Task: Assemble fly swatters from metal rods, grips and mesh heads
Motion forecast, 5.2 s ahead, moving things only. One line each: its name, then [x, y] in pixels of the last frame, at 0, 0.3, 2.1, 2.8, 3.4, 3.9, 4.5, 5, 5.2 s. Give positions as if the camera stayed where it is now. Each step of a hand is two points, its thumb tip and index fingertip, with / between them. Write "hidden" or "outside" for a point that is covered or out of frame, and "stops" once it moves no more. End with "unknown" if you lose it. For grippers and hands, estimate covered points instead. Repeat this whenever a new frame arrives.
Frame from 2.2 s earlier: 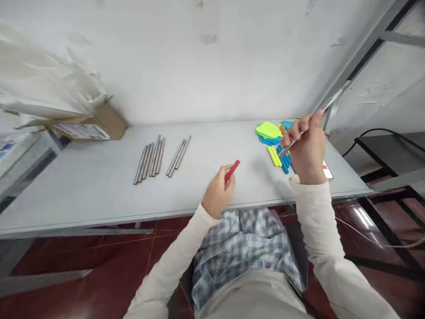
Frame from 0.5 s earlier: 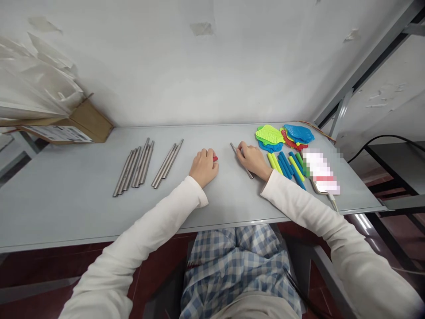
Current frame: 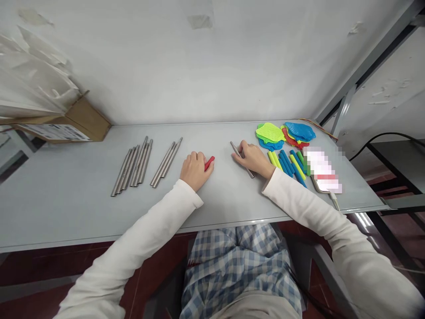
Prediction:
metal rod: [242, 159] [245, 149] [225, 139] [226, 139] [227, 140] [234, 149] [230, 147] stops
red mesh swatter head: [293, 141] [293, 141] [293, 141] [293, 141] hidden hidden [254, 105] [250, 110] [249, 111]
blue mesh swatter head: [299, 131] [299, 131] [295, 128] [283, 130] [247, 138] stops
left hand: [211, 162]/[206, 164] [216, 156]/[213, 155] [215, 155]/[214, 159] [216, 155]/[215, 159] [217, 155]/[216, 158] [221, 162]/[222, 157] [224, 158]/[225, 161] stops
right hand: [233, 154]/[238, 151] [239, 140]/[242, 144] [290, 134]/[311, 125] [284, 137]/[289, 131] unknown

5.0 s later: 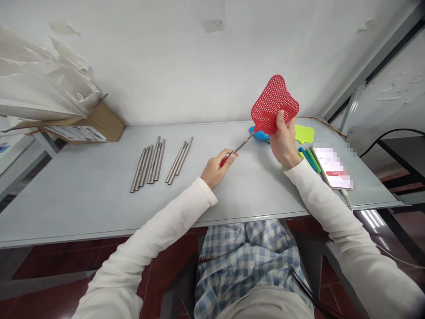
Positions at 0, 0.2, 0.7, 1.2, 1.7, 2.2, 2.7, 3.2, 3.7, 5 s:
red grip: [224, 160] [223, 161] [222, 162] [221, 162] [220, 161] [214, 176] [216, 177] stops
red mesh swatter head: [274, 105] [274, 105] [270, 109] [269, 111] [268, 113] [268, 111] [268, 108] [265, 115] [268, 108] [269, 118]
left hand: [236, 155]/[236, 158] [235, 155]/[236, 158] [234, 156]/[236, 159] [237, 156]/[237, 161] [232, 156]/[234, 154] [235, 155]/[240, 160] [237, 155]/[244, 159] [238, 155]/[241, 156] [235, 155]/[245, 159] [237, 157]/[244, 164]
right hand: [279, 106]/[278, 93] [281, 107]/[277, 94] [267, 118]/[262, 110] [265, 122]/[262, 115] [262, 124]/[260, 125] [262, 123]/[259, 125] [254, 127]/[248, 131] [251, 131]/[246, 134] [254, 127]/[245, 133] [260, 124]/[252, 124]

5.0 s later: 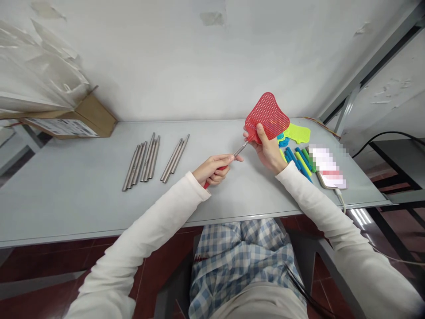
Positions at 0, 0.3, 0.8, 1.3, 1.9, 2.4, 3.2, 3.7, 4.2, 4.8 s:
red grip: [212, 178] [211, 173] [176, 158] [182, 162] [188, 167] [186, 165] stops
metal rod: [238, 152] [231, 147] [183, 141] [200, 154] [193, 147] [190, 145] [186, 144] stops
red mesh swatter head: [267, 117] [253, 116] [192, 109] [205, 136] [200, 129] [195, 127] [183, 126] stops
metal rod: [181, 153] [181, 153] [181, 153] [181, 153] [180, 147] [165, 148] [193, 145] [221, 139] [214, 136] [216, 139]
neon yellow grip: [279, 158] [279, 158] [279, 158] [279, 158] [279, 158] [279, 158] [279, 160] [255, 152] [252, 150] [250, 152]
left hand: [234, 156]/[241, 162] [225, 157]/[235, 153] [178, 161]/[179, 143] [196, 172]/[200, 158] [185, 152]/[180, 143] [171, 156]/[166, 151] [196, 136]/[191, 139] [230, 135]/[227, 138] [223, 134]/[221, 138] [233, 142]/[233, 142]
right hand: [258, 123]/[250, 123] [252, 124]/[242, 131] [237, 149]/[234, 151] [238, 151]/[235, 153] [228, 150]/[225, 152] [181, 165]/[189, 157] [277, 151]/[281, 148] [252, 155]/[253, 151] [247, 154]/[250, 148] [244, 156]/[246, 151]

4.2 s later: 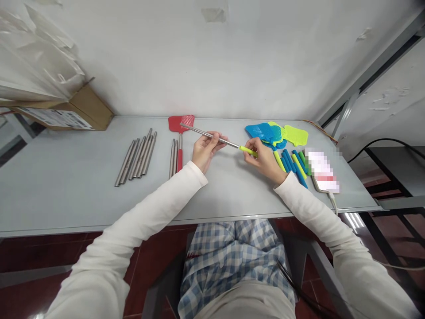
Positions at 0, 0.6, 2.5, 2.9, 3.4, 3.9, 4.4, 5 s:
neon yellow mesh swatter head: [295, 135] [295, 135] [305, 131] [293, 106] [261, 123] [254, 122] stops
metal rod: [211, 136] [212, 138] [245, 135] [240, 146] [239, 143] [239, 150] stops
neon yellow grip: [248, 151] [246, 153] hidden [218, 178] [228, 178] [223, 187] stops
left hand: [220, 133]/[218, 137] [230, 142]/[230, 142] [237, 147]/[241, 149] [242, 156]/[238, 158] [241, 153]/[241, 159] [243, 162]/[233, 164] [245, 164]/[232, 165] [245, 165]/[233, 165]
right hand: [243, 154]/[247, 149] [241, 156]/[243, 151] [305, 131]/[311, 128] [296, 102]/[287, 102] [261, 123]/[257, 121] [255, 127]/[255, 119] stops

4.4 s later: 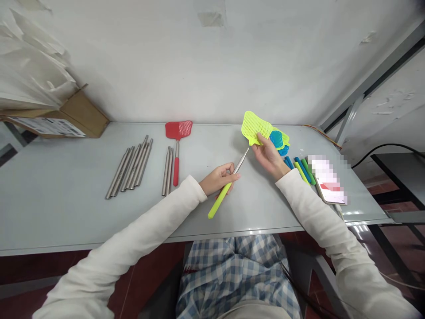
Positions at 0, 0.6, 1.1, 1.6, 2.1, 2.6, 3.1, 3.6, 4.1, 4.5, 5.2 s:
blue mesh swatter head: [275, 139] [275, 139] [275, 139] [275, 139] [275, 139] [275, 139] [275, 139] [261, 141] [261, 138] [261, 134] [253, 136]
neon yellow mesh swatter head: [256, 128] [253, 130] [253, 129] [251, 131] [243, 126] [189, 123] [186, 131] stops
metal rod: [241, 161] [240, 162] [238, 159] [236, 160] [232, 154] [191, 143] [189, 144] [190, 151] stops
metal rod: [165, 171] [165, 171] [165, 171] [165, 171] [165, 171] [165, 171] [165, 171] [165, 171] [156, 163] [148, 156] [233, 178]
neon yellow grip: [219, 201] [221, 199] [218, 195] [217, 195] [218, 189] [195, 174] [196, 178] [194, 172] stops
left hand: [245, 174]/[232, 175] [245, 175]/[233, 174] [242, 166]/[232, 173] [242, 164]/[233, 174] [232, 156]/[236, 162] [194, 146]/[187, 135] [194, 151]/[190, 149] [171, 165]/[162, 159] unknown
right hand: [257, 133]/[258, 124] [254, 133]/[255, 125] [250, 136]/[253, 126] [248, 139]/[249, 128] [247, 137]/[245, 136] [245, 148]/[247, 141] [243, 150]/[245, 143] [268, 135]/[261, 133] [260, 141]/[273, 137] [264, 140]/[270, 131] [249, 141]/[260, 140]

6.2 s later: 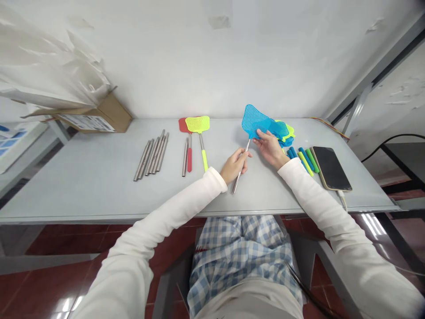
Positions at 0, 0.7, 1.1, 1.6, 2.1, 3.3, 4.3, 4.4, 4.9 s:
blue mesh swatter head: [255, 121] [253, 123] [250, 125] [253, 121] [228, 114] [165, 102] [170, 121] [170, 122] [162, 105]
metal rod: [241, 166] [239, 168] [236, 169] [235, 167] [236, 160] [216, 132] [215, 137] [215, 137] [208, 136]
blue grip: hidden hidden hidden hidden [293, 166] [256, 148] [246, 142] [245, 142] [233, 147]
left hand: [248, 152]/[250, 157] [247, 149]/[251, 157] [245, 146]/[249, 155] [245, 142]/[249, 152] [232, 134]/[240, 144] [198, 117]/[199, 120] [210, 130]/[206, 132] [210, 130]/[207, 132] [201, 123]/[201, 124]
right hand: [256, 129]/[261, 131] [252, 132]/[260, 134] [250, 136]/[262, 140] [253, 134]/[256, 136] [295, 157]/[298, 161] [259, 153]/[259, 151] [246, 145]/[241, 142] [246, 145]/[241, 142] [239, 155]/[234, 147]

